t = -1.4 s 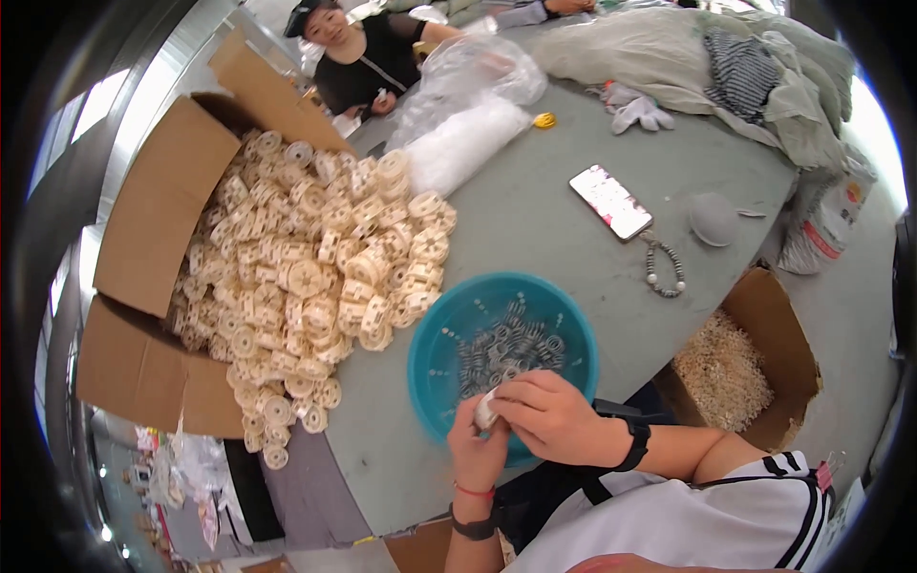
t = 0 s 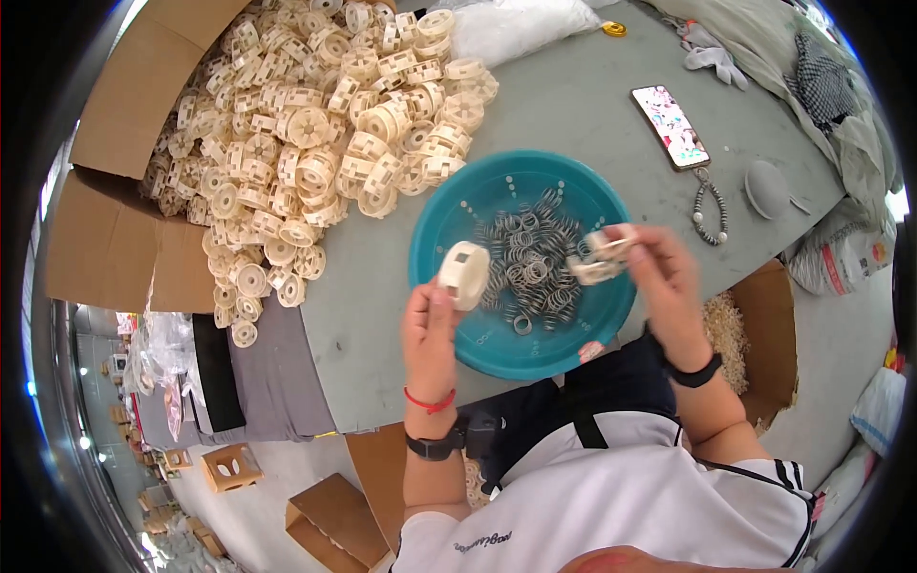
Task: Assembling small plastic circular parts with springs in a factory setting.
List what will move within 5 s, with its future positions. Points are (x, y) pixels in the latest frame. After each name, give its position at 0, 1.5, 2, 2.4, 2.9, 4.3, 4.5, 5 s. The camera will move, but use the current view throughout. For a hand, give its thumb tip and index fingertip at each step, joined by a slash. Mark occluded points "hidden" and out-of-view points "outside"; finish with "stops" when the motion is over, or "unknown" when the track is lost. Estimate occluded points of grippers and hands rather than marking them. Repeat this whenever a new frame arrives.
teal plastic basin of springs: (523, 264) (602, 276) (571, 268) (629, 279) (570, 254) (597, 267) (615, 273) (600, 274)
cream plastic round housing: hidden hidden hidden hidden hidden (332, 343) (324, 379) (340, 377)
cream plastic round housing: hidden (271, 292) (275, 315) (287, 297) (312, 289) (388, 273) stops
left hand: (439, 292)/(455, 291) (205, 333)/(221, 316) (205, 314)/(220, 296) (220, 300)/(237, 282) (244, 277)/(252, 265) (217, 312)/(225, 318) (223, 310)/(226, 318) (258, 281)/(269, 284)
right hand: (634, 247)/(623, 236) (561, 347)/(588, 287) (318, 343)/(341, 302) (210, 309)/(225, 281) (300, 295)/(317, 262) (653, 309)/(662, 288) (669, 324)/(675, 306) (666, 330)/(670, 316)

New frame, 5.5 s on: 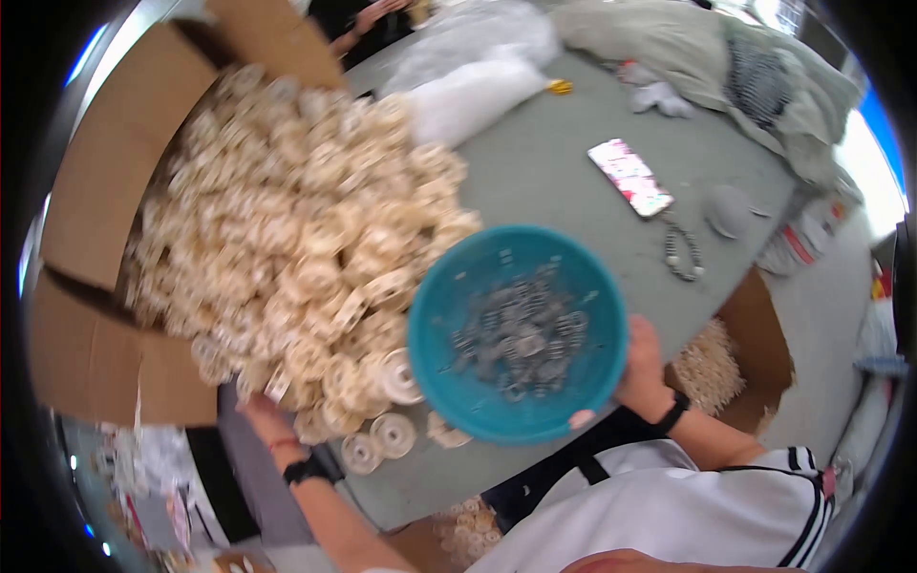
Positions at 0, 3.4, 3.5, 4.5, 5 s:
left hand: (238, 406)/(252, 386) (388, 457)/(365, 441) (390, 457)/(367, 440) (390, 461)/(368, 442) (398, 458)/(376, 440)
right hand: (608, 360)/(611, 326) (810, 205)/(760, 226) (812, 196)/(761, 222) (746, 172)/(678, 84) (772, 166)/(767, 120)

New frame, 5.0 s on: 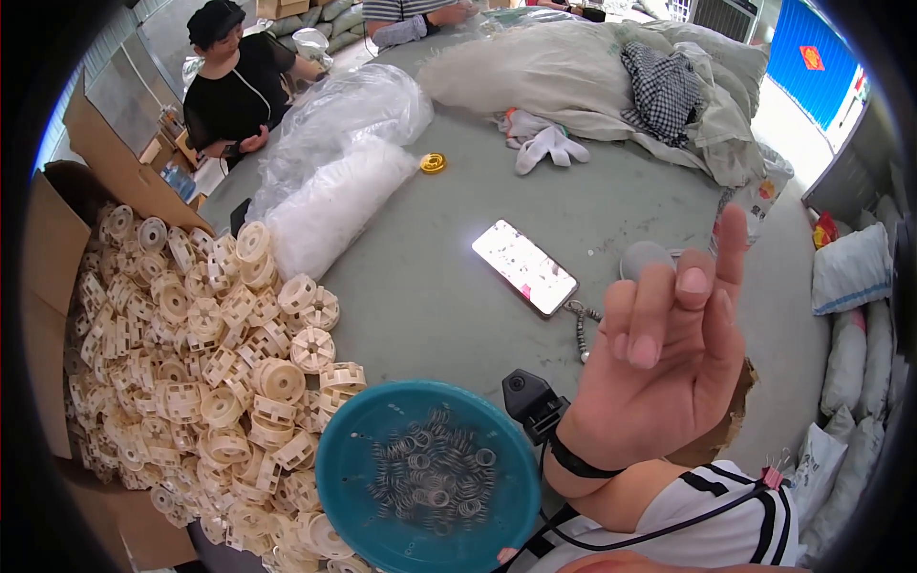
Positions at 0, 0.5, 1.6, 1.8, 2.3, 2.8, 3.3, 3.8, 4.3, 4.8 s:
cream plastic round housing: hidden hidden hidden hidden hidden hidden outside outside outside (449, 565)
cream spoked plastic insert: hidden hidden hidden hidden hidden hidden hidden hidden outside (460, 569)
left hand: outside/(337, 566) outside outside outside outside outside outside outside outside (476, 562)/(440, 545)
right hand: (729, 302)/(718, 203) (749, 290)/(721, 181) (688, 519)/(648, 569) (687, 462)/(635, 530) (628, 479)/(502, 550) unknown

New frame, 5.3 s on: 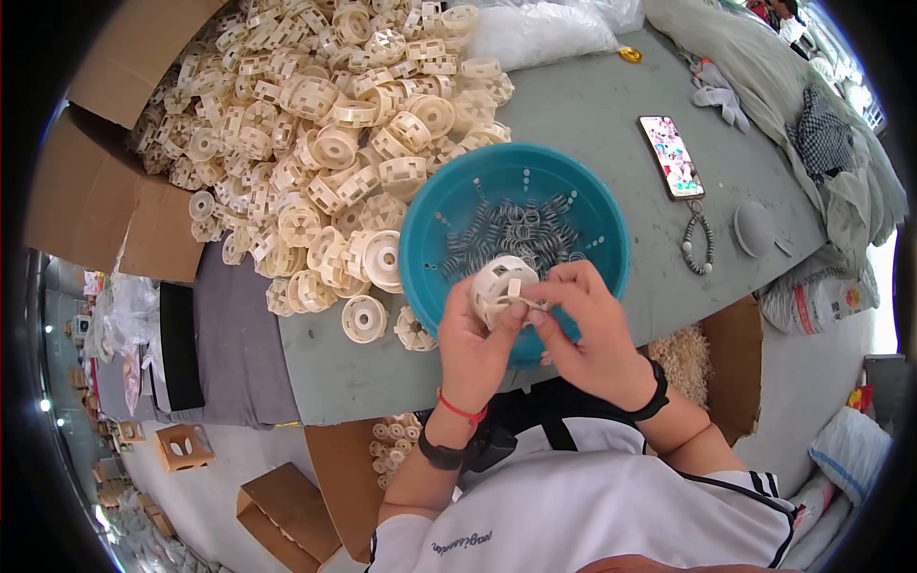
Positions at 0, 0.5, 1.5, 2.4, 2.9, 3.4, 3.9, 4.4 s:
cream plastic round housing: (503, 286) (488, 257) hidden hidden hidden hidden hidden hidden
cream spoked plastic insert: (510, 298) (528, 285) hidden hidden hidden hidden hidden hidden
cream plastic round housing: (414, 329) (414, 329) (414, 329) (510, 288) (509, 273) (446, 276) hidden hidden
cream spoked plastic insert: (414, 329) (414, 329) (414, 329) (515, 300) (519, 290) (636, 268) hidden hidden
cream plastic round housing: (364, 318) (364, 318) (364, 318) (364, 318) (364, 318) (364, 318) (364, 318) (385, 336)
left hand: (527, 310)/(503, 276) (494, 288)/(491, 283) (431, 359)/(397, 317) (527, 311)/(498, 277) (511, 294)/(498, 271) (455, 312)/(446, 307) (365, 428)/(350, 417) (358, 338)/(374, 299)
right hand: (540, 317)/(534, 291) (551, 277)/(545, 268) (671, 264)/(668, 243) (555, 301)/(540, 254) (542, 297)/(548, 275) (668, 264)/(661, 247) (745, 298)/(752, 284) (624, 306)/(621, 276)

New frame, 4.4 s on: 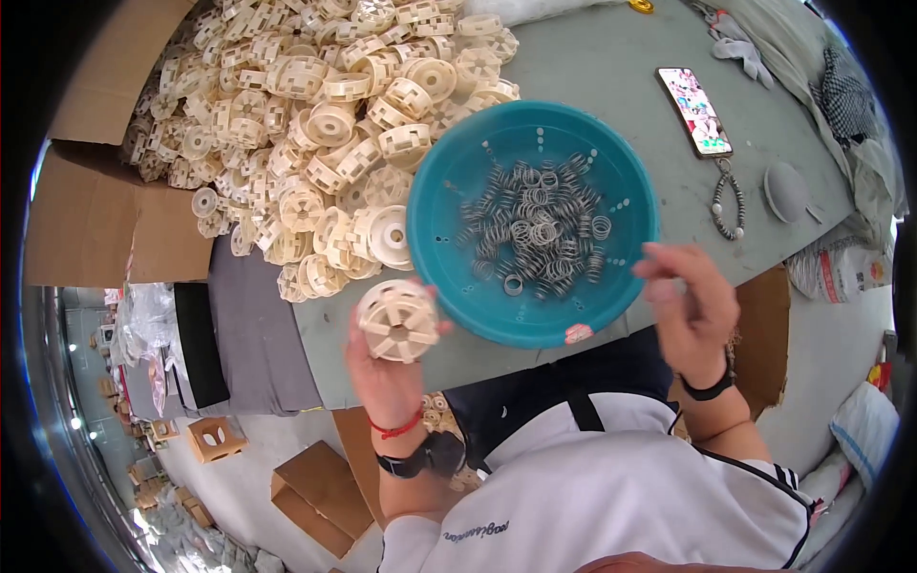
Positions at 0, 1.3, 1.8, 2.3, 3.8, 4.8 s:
cream plastic round housing: (397, 319) (490, 224) (393, 434) hidden hidden hidden
cream spoked plastic insert: (397, 319) (551, 270) (751, 318) hidden hidden hidden
cream plastic round housing: (393, 236) (393, 236) (393, 236) (386, 249) (528, 251) hidden
left hand: (366, 326)/(382, 282) (511, 260)/(496, 256) (390, 433)/(387, 430) (397, 274)/(383, 219) (511, 266)/(517, 252) (428, 324)/(403, 293)
right hand: (654, 281)/(650, 247) (578, 255)/(574, 245) (786, 308)/(792, 292) (692, 249)/(690, 227) (567, 253)/(568, 240) (685, 242)/(682, 205)

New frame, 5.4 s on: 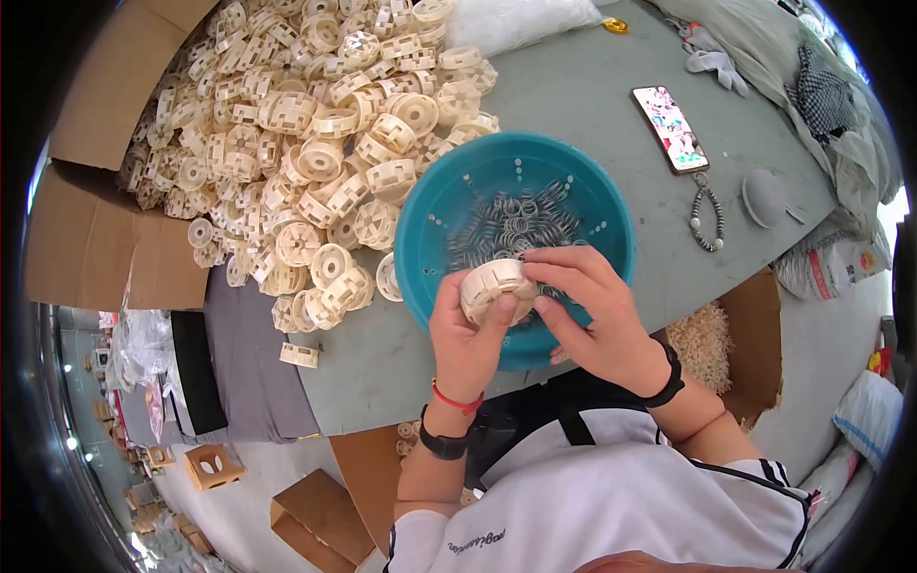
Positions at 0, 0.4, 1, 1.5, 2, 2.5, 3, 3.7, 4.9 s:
cream plastic round housing: (496, 289) (498, 277) (517, 275) (445, 264) hidden hidden hidden hidden hidden
cream spoked plastic insert: (503, 302) (508, 293) (507, 306) (649, 233) hidden hidden hidden hidden hidden
cream plastic round housing: (299, 354) (299, 354) (299, 354) (299, 354) (299, 354) (361, 330) (498, 302) (512, 279) (367, 357)
cream spoked plastic insert: hidden hidden hidden hidden hidden (362, 332) (508, 311) (518, 285) (764, 271)
left hand: (512, 299)/(489, 272) (501, 284)/(489, 264) (482, 278)/(490, 285) (455, 303)/(447, 302) (341, 412)/(326, 408) (363, 341)/(339, 306) (526, 303)/(502, 270) (484, 289)/(489, 254) (337, 363)/(334, 337)
right hand: (543, 307)/(532, 269) (538, 303)/(533, 267) (545, 299)/(540, 280) (676, 243)/(676, 223) (780, 272)/(784, 259) (623, 289)/(618, 267) (539, 299)/(523, 278) (542, 274)/(540, 264) (770, 280)/(769, 279)

